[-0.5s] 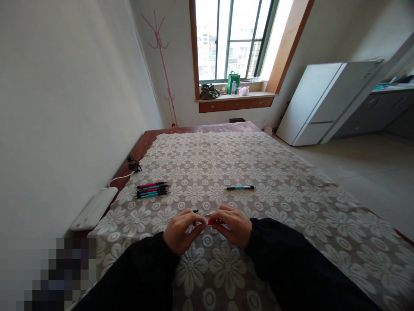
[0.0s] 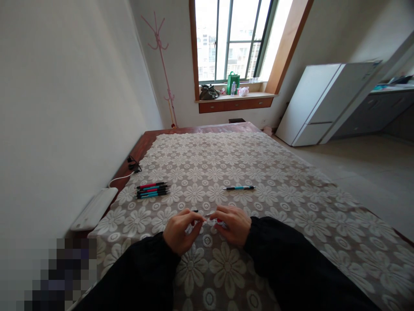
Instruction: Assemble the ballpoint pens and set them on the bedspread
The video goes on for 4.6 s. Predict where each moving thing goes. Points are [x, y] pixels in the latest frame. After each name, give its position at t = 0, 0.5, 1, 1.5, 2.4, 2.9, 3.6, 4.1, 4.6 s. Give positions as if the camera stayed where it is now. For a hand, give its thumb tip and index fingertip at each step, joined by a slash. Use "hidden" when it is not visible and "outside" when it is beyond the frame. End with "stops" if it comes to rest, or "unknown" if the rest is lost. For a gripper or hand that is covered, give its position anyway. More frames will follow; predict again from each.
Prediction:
left hand: [200, 222]/[205, 221] [201, 224]/[205, 224] [200, 220]/[205, 220] [199, 220]/[204, 222] [201, 231]/[204, 223] [202, 228]/[203, 223] stops
right hand: [217, 225]/[212, 220] [217, 222]/[211, 222] [216, 221]/[211, 223] [215, 222]/[209, 225] stops

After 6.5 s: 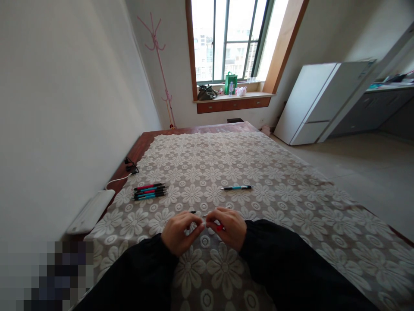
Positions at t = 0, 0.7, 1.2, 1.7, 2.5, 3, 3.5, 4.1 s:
left hand: [202, 225]/[202, 225] [198, 220]/[197, 218] [199, 220]/[197, 219] [201, 225]/[200, 225] [203, 230]/[202, 229] [204, 233]/[206, 231] [203, 230]/[204, 228] [204, 230]/[201, 228]
right hand: [208, 224]/[207, 223] [211, 219]/[206, 222] [207, 225]/[209, 224] [207, 224]/[208, 226] [205, 230]/[207, 227] [203, 236]/[209, 233] [207, 228]/[207, 228] [207, 229]/[208, 231]

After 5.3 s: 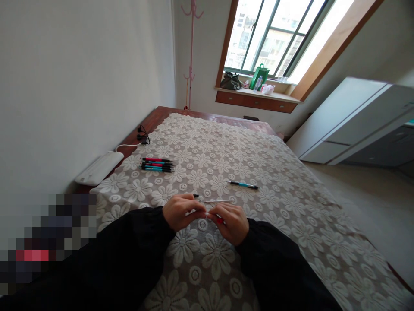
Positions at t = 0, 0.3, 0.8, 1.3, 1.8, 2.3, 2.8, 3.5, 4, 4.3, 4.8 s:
red pen barrel: [218, 219] [217, 220] [219, 218] [218, 218] [218, 217] [218, 218] [218, 220] [219, 212] [217, 216] [216, 221] [213, 231]
left hand: [206, 216]/[205, 212] [206, 214]/[205, 213] [204, 212]/[208, 211] [205, 214]/[206, 211] [206, 213]/[206, 212] [206, 213]/[205, 211] [206, 215]/[206, 213] [204, 211]/[204, 211] [202, 212]/[205, 212] [207, 220]/[206, 217] [208, 231]/[205, 227]
right hand: [209, 216]/[208, 218] [208, 215]/[208, 218] [209, 214]/[210, 218] [209, 215]/[210, 217] [209, 214]/[208, 215] [209, 215]/[209, 216] [209, 216]/[209, 219] [211, 217]/[212, 208] [211, 214]/[209, 214] [211, 218]/[205, 214] [208, 227]/[198, 219]

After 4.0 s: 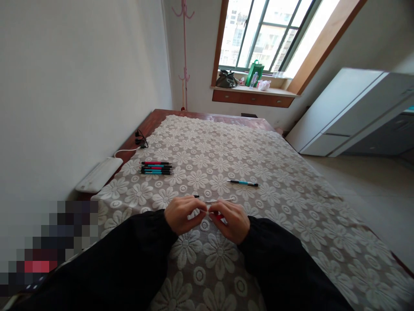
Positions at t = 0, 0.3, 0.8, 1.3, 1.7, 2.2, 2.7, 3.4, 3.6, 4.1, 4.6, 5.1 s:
red pen barrel: [219, 216] [218, 221] [215, 231] [217, 225] [219, 223] [226, 200] [222, 204] [226, 202] [227, 201] [223, 201] [226, 203] [212, 209]
small white plastic pen part: [207, 213] hidden hidden hidden hidden hidden [199, 197] [202, 198] [202, 199] [201, 197] [199, 195] [200, 199]
left hand: [204, 213]/[206, 212] [208, 220]/[208, 217] [210, 232]/[207, 228] [209, 224]/[209, 225] [209, 217]/[210, 217] [199, 199]/[199, 201] stops
right hand: [212, 215]/[210, 214] [213, 218]/[206, 215] [210, 227]/[199, 219] [211, 220]/[203, 213] [212, 216]/[208, 217] [223, 201]/[217, 197] [221, 202]/[218, 206] [223, 199]/[218, 200] [224, 201]/[218, 192] [220, 202]/[215, 203] [227, 194]/[223, 191] [213, 209]/[211, 208]

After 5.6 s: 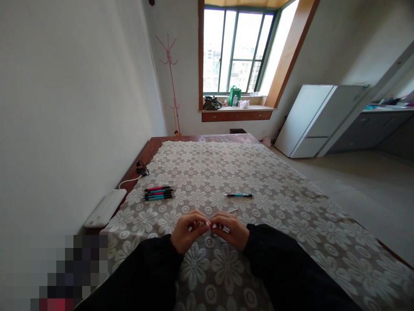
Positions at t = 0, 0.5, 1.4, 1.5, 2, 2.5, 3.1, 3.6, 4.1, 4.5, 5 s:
red pen barrel: [213, 225] [213, 225] [214, 218] [216, 218] [214, 221] [223, 213] [222, 219] [224, 219] [225, 216] stops
thin white ink refill: [230, 212] [230, 212] [230, 212] [230, 212] [230, 212] hidden hidden hidden [223, 215] [220, 217] [216, 223]
left hand: [209, 226]/[210, 225] [209, 225]/[209, 226] [206, 221]/[206, 222] [205, 221]/[206, 221] [207, 223]/[205, 224] [204, 219]/[206, 219] [207, 222]/[211, 222] [207, 222]/[211, 223] [207, 222]/[210, 223] [206, 222]/[209, 221] [213, 232]/[215, 228]
right hand: [211, 230]/[208, 229] [210, 230]/[207, 229] [217, 220]/[210, 216] [218, 218]/[211, 215] [212, 225]/[212, 224] [224, 212]/[225, 202] [222, 214]/[223, 212] [225, 207]/[229, 208] [232, 202]/[228, 203] [223, 214]/[222, 217] [216, 224]/[215, 226]

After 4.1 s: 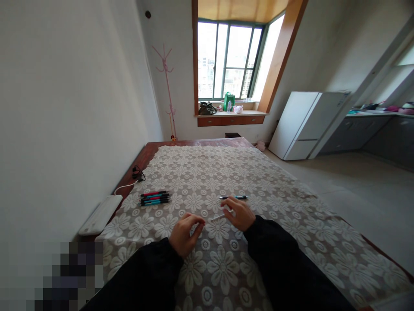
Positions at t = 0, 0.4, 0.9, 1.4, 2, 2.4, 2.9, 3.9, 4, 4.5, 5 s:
red pen barrel: [220, 219] [220, 217] [218, 217] [217, 218] [216, 217] [212, 218] [213, 222] [211, 224] [211, 225] [212, 228] [215, 218]
thin white ink refill: [218, 218] [216, 219] [211, 226] [208, 218] [207, 218] [194, 217] [192, 219] [199, 227] [200, 224] [205, 228] hidden
left hand: [202, 225]/[205, 225] [202, 225]/[205, 224] [209, 234]/[210, 230] [200, 223]/[203, 224] [199, 223]/[203, 222] [196, 218]/[194, 218] [199, 220]/[199, 220] [205, 230]/[206, 224] [203, 227]/[202, 220] [206, 229]/[202, 230] [198, 225]/[197, 220]
right hand: [226, 205]/[223, 206] [218, 216]/[218, 219] [211, 226]/[210, 228] [216, 220]/[214, 217] [217, 219]/[212, 216] [214, 219]/[211, 219] [211, 224]/[209, 224] [209, 229]/[207, 222] [210, 228]/[207, 221] [210, 229]/[207, 224] [214, 219]/[213, 221]

